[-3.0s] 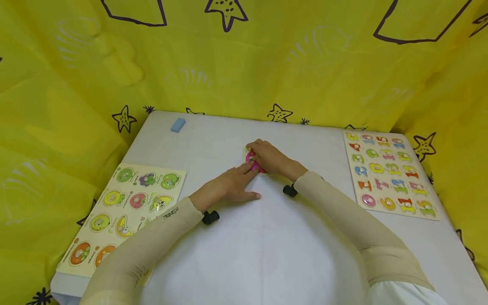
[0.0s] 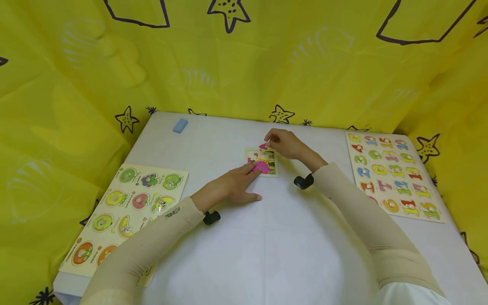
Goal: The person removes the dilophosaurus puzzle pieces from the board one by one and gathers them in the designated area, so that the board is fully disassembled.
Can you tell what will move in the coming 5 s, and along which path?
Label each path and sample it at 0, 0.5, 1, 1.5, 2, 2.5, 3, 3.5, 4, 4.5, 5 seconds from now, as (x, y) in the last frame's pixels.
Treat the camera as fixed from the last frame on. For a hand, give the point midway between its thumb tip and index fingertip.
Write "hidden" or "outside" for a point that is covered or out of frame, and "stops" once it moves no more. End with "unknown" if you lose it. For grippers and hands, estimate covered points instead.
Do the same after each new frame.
pink dinosaur head puzzle piece: (264, 146) (300, 147) (302, 154) stops
right hand: (270, 143) (307, 142) (310, 149) (306, 150) (306, 147) (287, 147) (267, 155) stops

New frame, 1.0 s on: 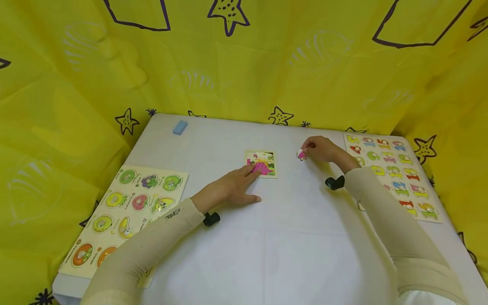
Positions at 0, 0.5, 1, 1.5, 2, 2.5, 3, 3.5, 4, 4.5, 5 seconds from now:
right hand: (308, 150) (304, 151) (305, 148) (286, 148) (266, 156) stops

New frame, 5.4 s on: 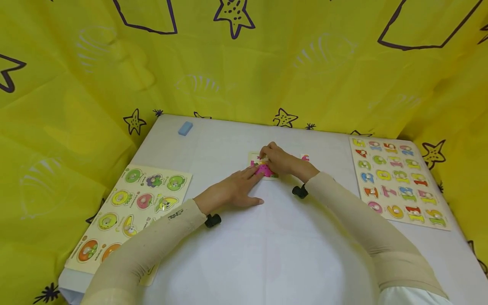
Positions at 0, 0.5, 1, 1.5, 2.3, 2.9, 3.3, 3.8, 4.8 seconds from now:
white puzzle piece with pink patch: (262, 158) (262, 158) (262, 158) (262, 158) (261, 156) (261, 156) (262, 156) (264, 151) (318, 161)
right hand: (268, 160) (267, 157) (266, 157) (265, 157) (264, 157) (264, 157) (265, 156) (269, 150) (326, 158)

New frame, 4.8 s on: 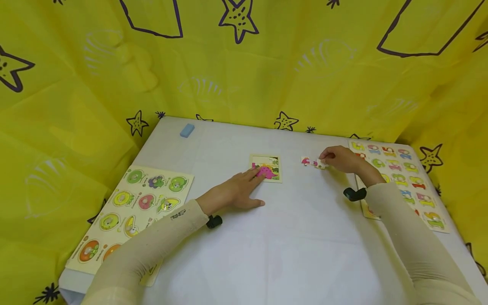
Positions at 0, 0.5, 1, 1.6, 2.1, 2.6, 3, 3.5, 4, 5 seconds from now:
right hand: (326, 160) (328, 158) (327, 159) (315, 156) (284, 158) (275, 162) (277, 160) stops

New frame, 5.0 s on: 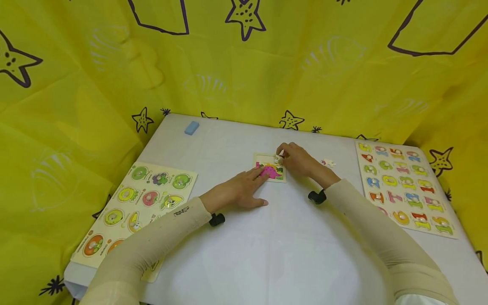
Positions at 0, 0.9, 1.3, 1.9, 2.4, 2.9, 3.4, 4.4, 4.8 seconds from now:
green foliage corner puzzle piece: (279, 159) (314, 149) (339, 161) (349, 167) stops
right hand: (283, 157) (315, 147) (346, 157) (355, 163) (347, 160) (299, 161) (269, 165) stops

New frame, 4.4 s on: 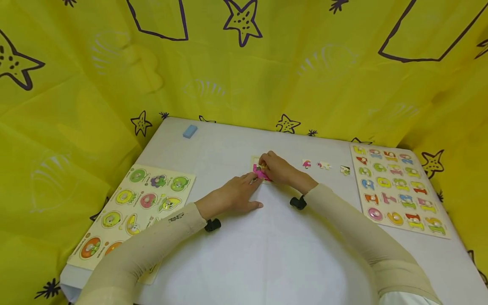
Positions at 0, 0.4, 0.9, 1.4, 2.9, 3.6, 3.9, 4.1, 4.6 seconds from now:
pink dinosaur neck puzzle piece: (257, 169) (258, 169) (258, 167) (261, 162) (307, 175) hidden hidden hidden hidden
right hand: (265, 167) (266, 167) (265, 166) (269, 161) (313, 173) (294, 168) (277, 166) (272, 166) (269, 167)

